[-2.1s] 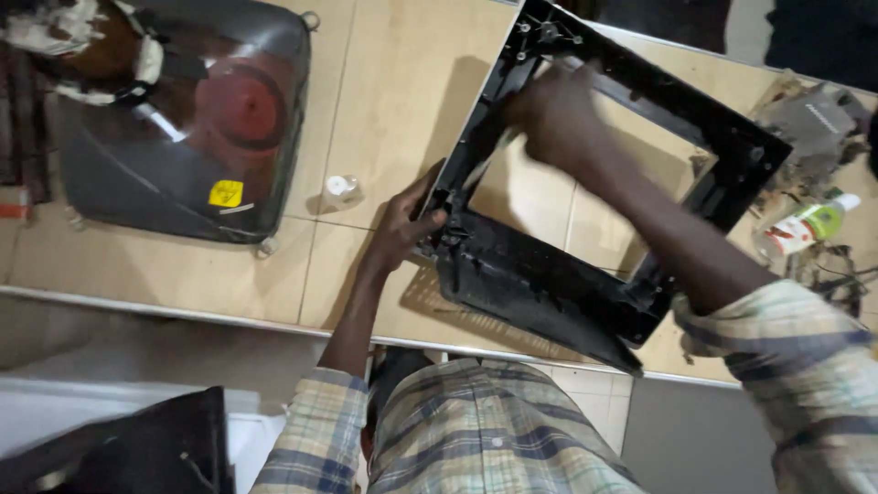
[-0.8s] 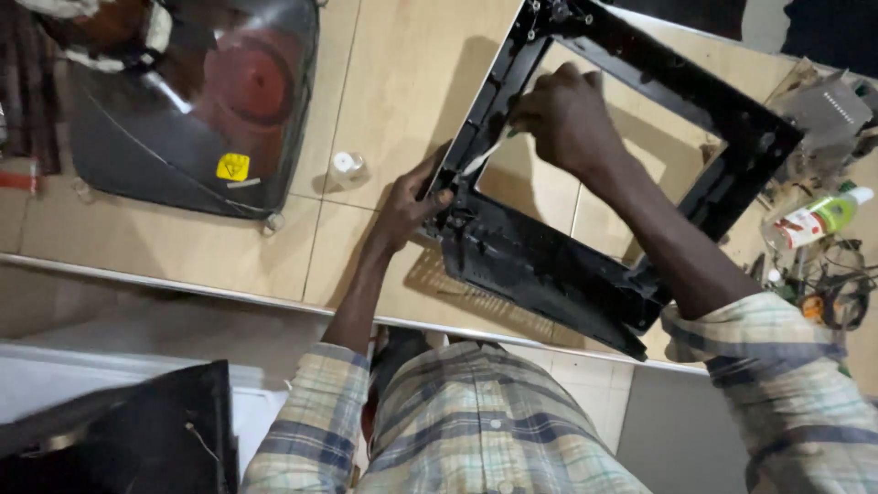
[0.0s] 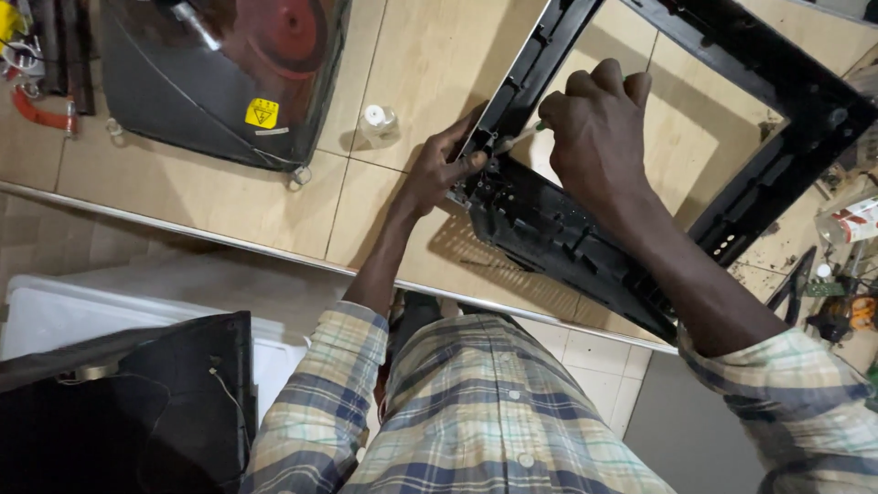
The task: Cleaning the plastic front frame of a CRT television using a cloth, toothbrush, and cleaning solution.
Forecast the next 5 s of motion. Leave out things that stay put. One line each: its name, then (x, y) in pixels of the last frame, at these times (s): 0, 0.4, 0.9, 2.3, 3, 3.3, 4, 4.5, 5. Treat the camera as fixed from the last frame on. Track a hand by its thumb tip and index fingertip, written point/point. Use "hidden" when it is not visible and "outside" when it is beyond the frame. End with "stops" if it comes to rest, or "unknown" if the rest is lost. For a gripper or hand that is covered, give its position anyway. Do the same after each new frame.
black plastic TV front frame: (658, 137) (657, 138) (656, 133) (678, 141) (666, 131) (661, 127) (656, 129) (626, 135) (627, 135)
green and white toothbrush: (538, 128) (537, 135) (594, 213) (552, 267) (500, 215) (498, 215) (502, 202) (582, 200) (554, 311)
right hand: (561, 112)/(550, 119) (567, 131)/(551, 131) (621, 223)/(616, 222) (558, 279)/(554, 277) (505, 225)/(500, 224) (506, 228)/(500, 229) (536, 224)/(524, 219) (601, 216)/(590, 200) (574, 326)/(563, 322)

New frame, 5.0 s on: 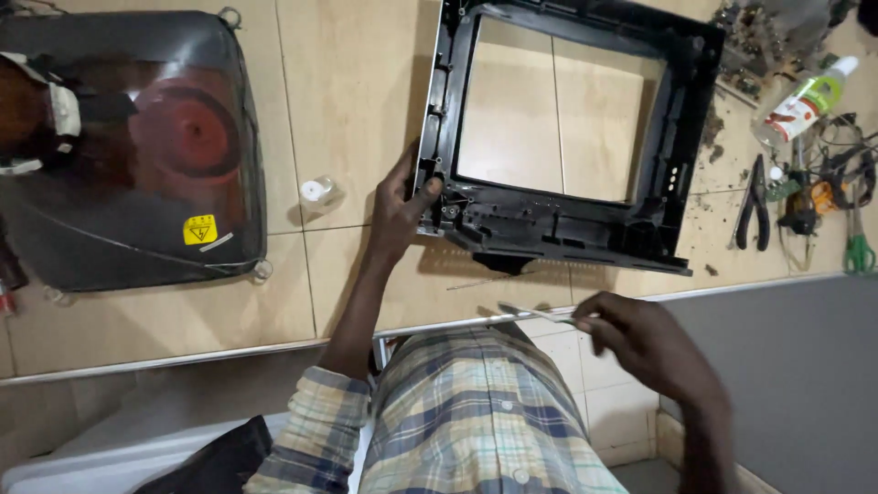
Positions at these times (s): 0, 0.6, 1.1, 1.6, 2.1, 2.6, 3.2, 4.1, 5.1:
black plastic TV front frame: (565, 130) (577, 130) (588, 120) (583, 115) (581, 122) stops
green and white toothbrush: (560, 320) (434, 293) stops
small black cloth: (502, 263) (508, 262) (517, 274) (449, 214) (437, 213) (437, 213) (443, 222) (441, 223) (438, 228)
thin metal pick: (477, 284) (477, 284) (477, 284) (477, 284) (477, 284) (480, 258) (485, 219) hidden (465, 218)
right hand: (582, 326)/(571, 323) (502, 264)/(514, 266) (553, 293)/(555, 285) (493, 234)/(475, 207) (519, 303)/(511, 286) (562, 280)/(560, 278) (495, 224)/(499, 226) (482, 220)/(482, 225) (499, 237)/(485, 225)

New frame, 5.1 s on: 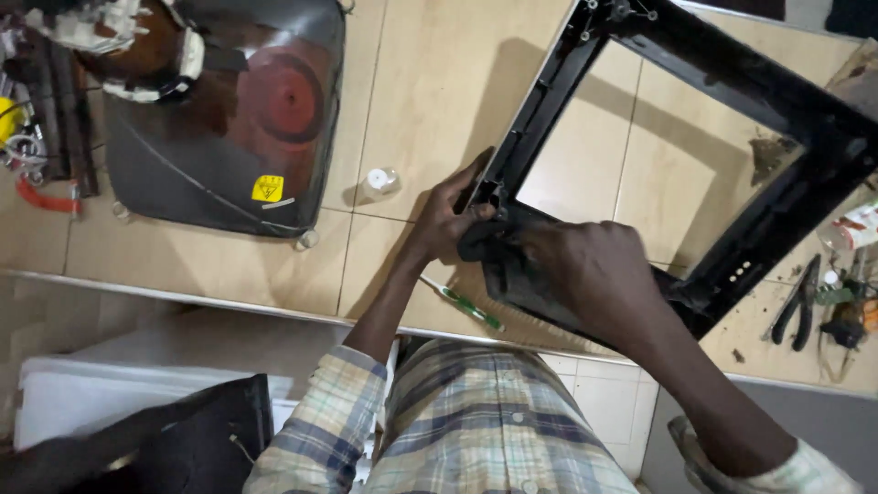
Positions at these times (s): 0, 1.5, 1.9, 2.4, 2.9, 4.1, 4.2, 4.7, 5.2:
right hand: (541, 266)/(530, 251) (552, 247)/(539, 250) (535, 251)/(526, 255) (534, 254)/(524, 257) (522, 245)/(506, 242) (545, 254)/(531, 247) (534, 253)/(524, 250) (526, 250)/(521, 256) (522, 250)/(521, 249)

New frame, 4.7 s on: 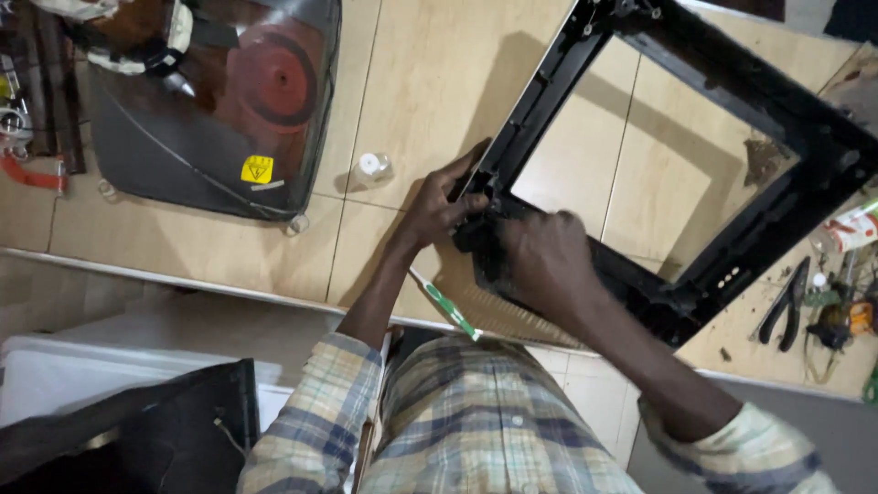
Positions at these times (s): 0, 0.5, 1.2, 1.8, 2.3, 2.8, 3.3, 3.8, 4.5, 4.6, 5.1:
small black cloth: (476, 235) (470, 236) (470, 234) (472, 235) (480, 227) (480, 232) (496, 144) (573, 121) (476, 213) (476, 215) (470, 222)
thin metal pick: hidden hidden hidden hidden (516, 227) (516, 241) (551, 159) (619, 146) (511, 236) (539, 235) hidden
left hand: (491, 198)/(487, 137) (489, 198)/(486, 137) (493, 199)/(489, 140) (492, 199)/(488, 139) (494, 196)/(491, 136) (495, 195)/(491, 137) (491, 193)/(493, 152) (493, 193)/(490, 135) (491, 193)/(486, 137) (490, 195)/(485, 138) (476, 185)/(489, 135)
right hand: (516, 240)/(510, 246) (511, 240)/(510, 239) (513, 215)/(523, 217) (516, 225)/(516, 233) (538, 234)/(525, 222) (535, 240)/(514, 232) (581, 175)/(562, 159) (643, 168)/(617, 164) (532, 252)/(525, 239) (552, 249)/(543, 232) (501, 235)/(500, 227)

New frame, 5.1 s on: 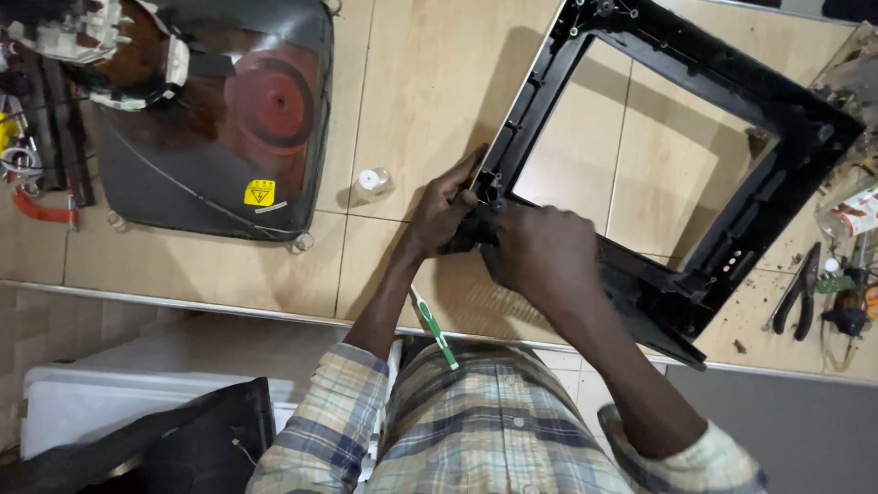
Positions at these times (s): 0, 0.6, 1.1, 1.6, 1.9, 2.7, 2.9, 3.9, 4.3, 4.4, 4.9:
black plastic TV front frame: (648, 172) (653, 168) (656, 170) (652, 184) (651, 189) (646, 198) (639, 193) (621, 187) (613, 183) (615, 178) (608, 183)
left hand: (477, 195)/(488, 143) (484, 188)/(484, 145) (485, 186)/(485, 144) (485, 189)/(486, 148) (485, 191)/(488, 151) (489, 193)/(491, 156) (488, 188)/(491, 154) stops
right hand: (506, 242)/(504, 234) (497, 239)/(499, 235) (498, 236)/(500, 242) (494, 234)/(492, 236) (503, 243)/(490, 242) (503, 244)/(494, 244) (513, 240)/(509, 251) (486, 218)/(482, 217) (487, 247)/(502, 236) (497, 250)/(512, 238) (531, 255)/(515, 253)

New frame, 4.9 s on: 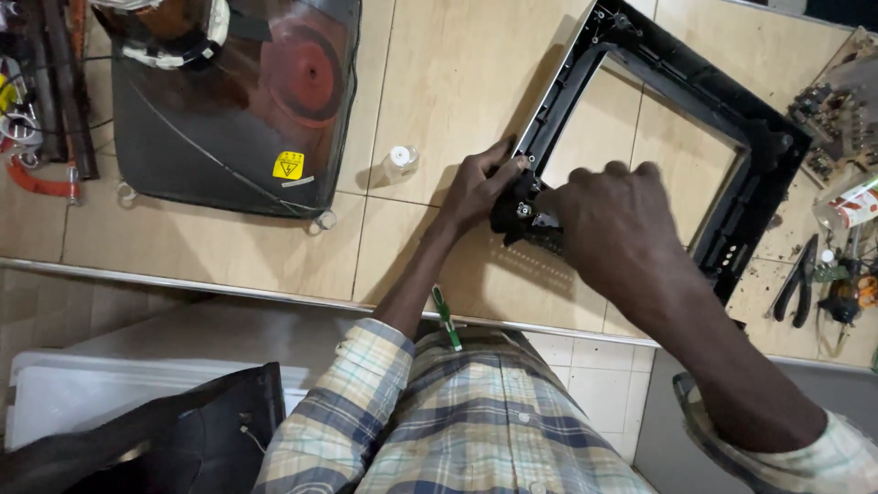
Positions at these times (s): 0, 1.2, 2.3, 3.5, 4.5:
black plastic TV front frame: (642, 165) (640, 157) (684, 148) (698, 140) (689, 154)
small black cloth: (510, 220) (495, 227) (476, 236) stops
thin metal pick: hidden hidden (508, 214) (537, 177) (522, 202)
left hand: (524, 163)/(520, 139) (521, 162)/(514, 136) (522, 165)/(523, 127) (526, 161)/(525, 118) (522, 167)/(522, 127)
right hand: (574, 231)/(554, 230) (511, 203)/(501, 182) (510, 227)/(526, 233) (561, 220)/(547, 191) (543, 215)/(537, 223)

